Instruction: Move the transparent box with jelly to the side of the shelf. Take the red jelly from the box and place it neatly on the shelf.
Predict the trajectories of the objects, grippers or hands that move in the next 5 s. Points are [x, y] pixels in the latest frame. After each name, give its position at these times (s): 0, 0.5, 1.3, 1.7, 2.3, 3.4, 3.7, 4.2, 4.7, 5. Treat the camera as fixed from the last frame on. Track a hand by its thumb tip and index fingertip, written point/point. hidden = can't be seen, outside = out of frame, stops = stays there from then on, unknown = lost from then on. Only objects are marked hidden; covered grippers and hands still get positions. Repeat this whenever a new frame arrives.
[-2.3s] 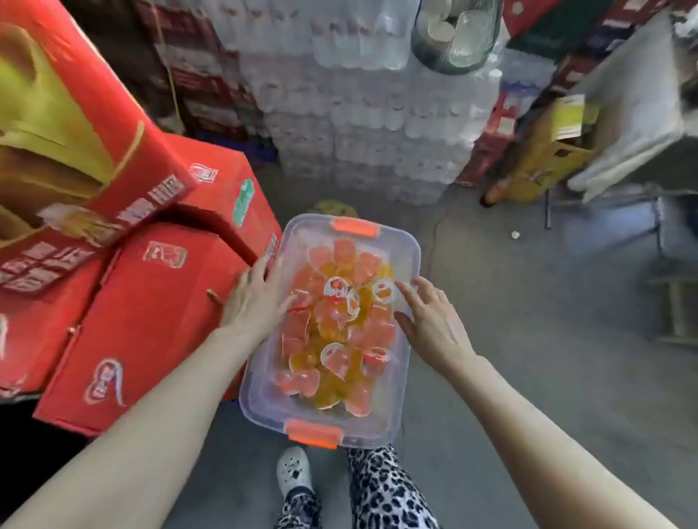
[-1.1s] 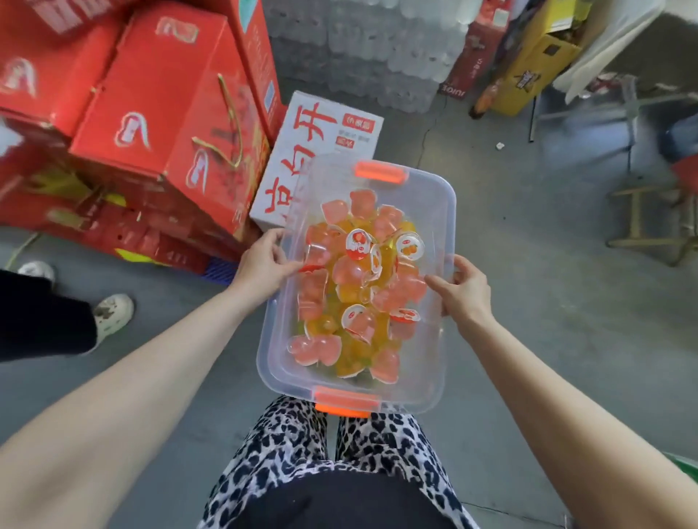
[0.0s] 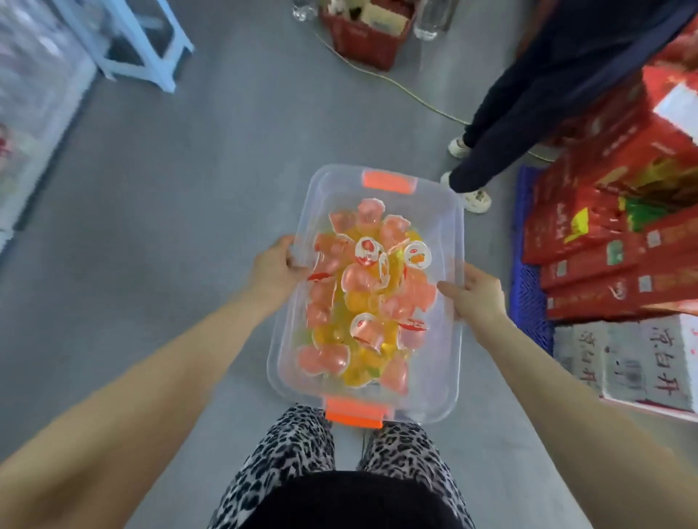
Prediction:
transparent box with orange latches: [368, 296] [215, 135] outside outside outside outside outside outside outside outside
left hand: [308, 268]/[298, 243] [138, 119]/[126, 109] outside outside outside outside outside outside outside outside
right hand: [440, 286]/[441, 272] [272, 99]/[274, 91] outside outside outside outside outside outside outside outside

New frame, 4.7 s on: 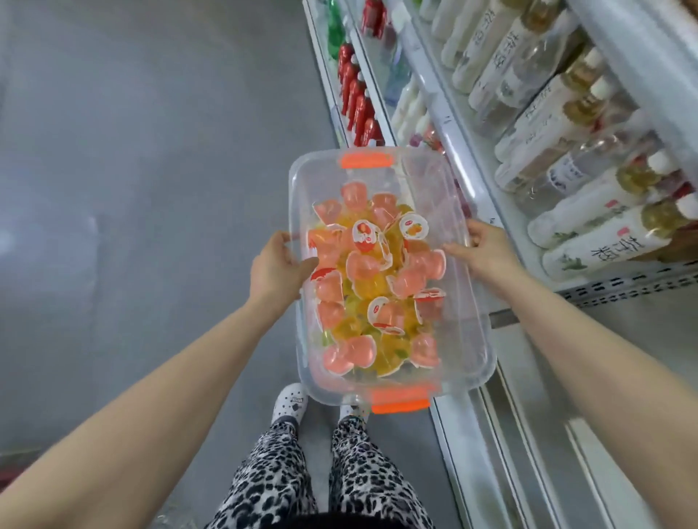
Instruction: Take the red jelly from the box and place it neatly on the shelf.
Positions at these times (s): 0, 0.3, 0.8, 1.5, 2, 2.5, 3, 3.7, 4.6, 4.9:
transparent box with orange latches: [385, 277] [391, 267] [388, 265] [383, 259] stops
red jelly cup: hidden hidden hidden hidden [424, 248] [579, 317] outside outside outside outside
red jelly cup: [365, 233] [365, 233] [365, 233] [362, 232] [369, 225] [478, 246] outside outside outside outside
left hand: [313, 258]/[297, 237] [322, 254]/[300, 234] [317, 254]/[295, 235] [350, 244]/[356, 215] [375, 243]/[364, 216] [478, 277]/[473, 237] outside outside outside outside
right hand: [434, 242]/[447, 228] [443, 234]/[450, 221] [436, 231]/[444, 214] [436, 250]/[427, 231] [420, 269]/[432, 237] [551, 315]/[579, 287] outside outside outside outside

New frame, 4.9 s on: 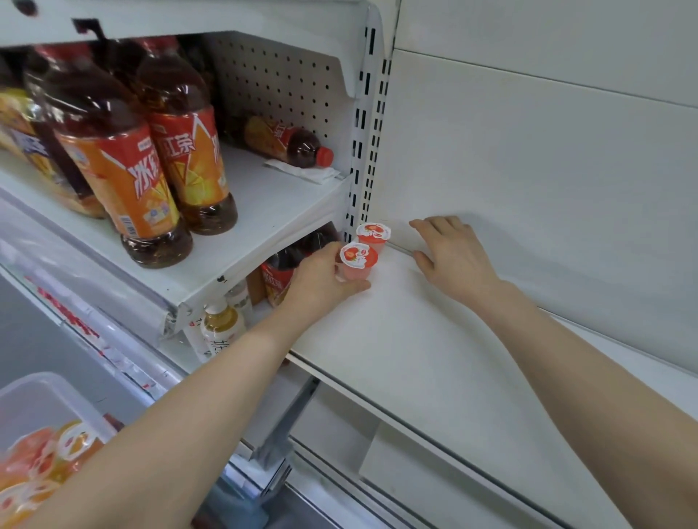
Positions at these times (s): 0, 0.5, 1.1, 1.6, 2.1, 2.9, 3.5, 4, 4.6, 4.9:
red jelly cup: hidden hidden hidden outside outside [119, 523] [362, 335] [337, 284] [341, 279] [341, 279]
red jelly cup: hidden hidden hidden hidden hidden outside [271, 382] [292, 329] [320, 303] [321, 309]
left hand: [370, 286]/[349, 256] [308, 335]/[302, 285] [32, 513]/[43, 448] outside outside/[5, 526] outside/[17, 527] [269, 433]/[269, 362] [293, 352]/[289, 309] [322, 322]/[314, 289] [317, 336]/[311, 292]
right hand: [424, 258]/[421, 230] [394, 320]/[399, 279] outside/[163, 477] outside outside outside/[94, 522] [334, 343]/[360, 327] [319, 299]/[338, 284] [389, 292]/[375, 258] [395, 298]/[382, 263]

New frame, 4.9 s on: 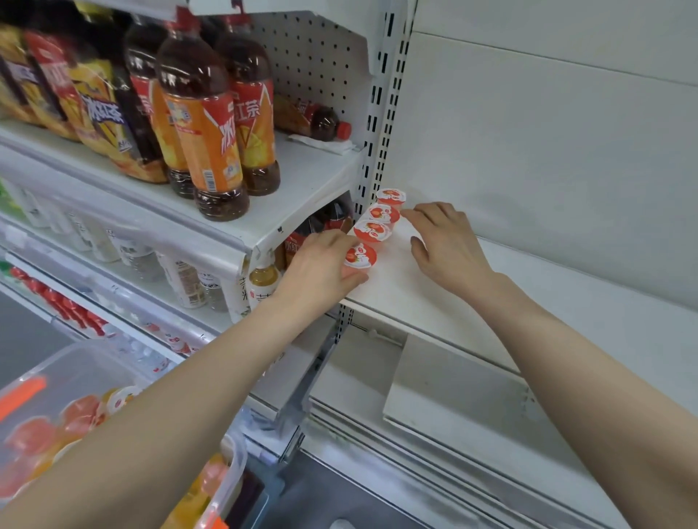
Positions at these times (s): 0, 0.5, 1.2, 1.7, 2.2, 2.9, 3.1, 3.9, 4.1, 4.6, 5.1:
red jelly cup: hidden hidden [164, 450] [172, 450] [172, 457] [173, 467] [173, 471] [418, 333] [471, 279] [442, 225] [426, 213]
red jelly cup: hidden hidden [147, 451] [147, 451] [155, 454] [133, 477] [120, 483] [295, 372] [377, 313] [416, 263] [416, 243]
left hand: [364, 274]/[354, 240] [257, 363]/[263, 315] [49, 503]/[61, 474] [69, 494]/[87, 456] [149, 451]/[166, 418] [124, 498]/[137, 459] [117, 507]/[130, 461] [303, 399]/[318, 348] [389, 329]/[392, 289] [428, 271]/[417, 247] [428, 249]/[417, 229]
right hand: [422, 243]/[409, 215] [351, 347]/[356, 309] [176, 466]/[170, 439] [181, 456]/[176, 431] [192, 458]/[185, 439] [182, 482]/[185, 460] [173, 486]/[177, 447] [398, 334]/[421, 319] [457, 283]/[473, 268] [432, 231]/[440, 219] [418, 219]/[423, 209]

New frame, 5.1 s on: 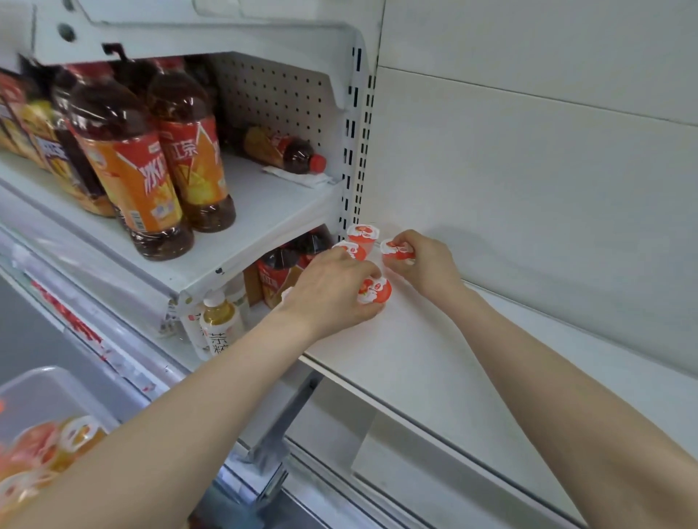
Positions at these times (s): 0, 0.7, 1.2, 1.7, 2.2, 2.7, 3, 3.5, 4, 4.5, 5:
red jelly cup: [373, 290] [386, 277] stops
red jelly cup: hidden hidden hidden hidden hidden hidden [65, 468] [79, 493] [81, 519] [234, 483] [380, 326]
red jelly cup: hidden hidden hidden hidden hidden hidden hidden hidden outside [119, 494] [269, 393]
left hand: [382, 298]/[376, 274] [395, 290]/[386, 264] [348, 302]/[350, 270] [90, 469]/[117, 417] outside outside outside [17, 474]/[29, 439] outside outside/[117, 475] [279, 421]/[268, 378]
right hand: [386, 261]/[394, 249] [434, 268]/[434, 246] [416, 306]/[422, 277] [215, 481]/[242, 425] outside [80, 467]/[64, 450] [81, 456]/[70, 444] [83, 512]/[86, 470] outside/[84, 491] [216, 511]/[232, 468] [366, 338]/[380, 321]

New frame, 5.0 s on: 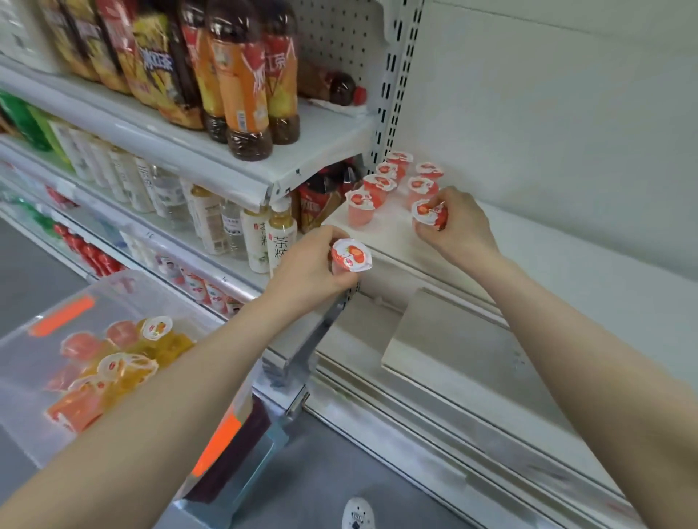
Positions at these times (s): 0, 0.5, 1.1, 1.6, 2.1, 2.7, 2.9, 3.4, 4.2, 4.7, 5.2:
red jelly cup: [429, 215] [407, 202] [409, 200] [410, 201] [410, 201] [410, 201] hidden hidden hidden hidden hidden
red jelly cup: [350, 256] [368, 234] [393, 222] [394, 219] [392, 224] [392, 224] [392, 224] hidden hidden hidden hidden
red jelly cup: hidden hidden hidden hidden hidden hidden hidden hidden [150, 351] [162, 359] [166, 362]
red jelly cup: hidden hidden hidden hidden hidden hidden hidden outside outside [67, 311] [49, 308]
left hand: [364, 270]/[350, 245] [383, 248]/[371, 213] [406, 233]/[380, 204] [404, 235]/[383, 200] [363, 235]/[356, 201] [160, 364]/[155, 329] [100, 408]/[93, 379] [44, 400]/[37, 382] [81, 344]/[89, 319] [118, 340]/[126, 318] [133, 345]/[126, 312]
right hand: [419, 222]/[429, 210] [403, 210]/[406, 198] [421, 224]/[418, 204] [434, 221]/[432, 195] [428, 234]/[431, 202] [248, 358]/[248, 322] [197, 394]/[190, 358] [94, 344]/[77, 329] [159, 359]/[133, 340] [163, 369]/[161, 353] [171, 374]/[168, 359]

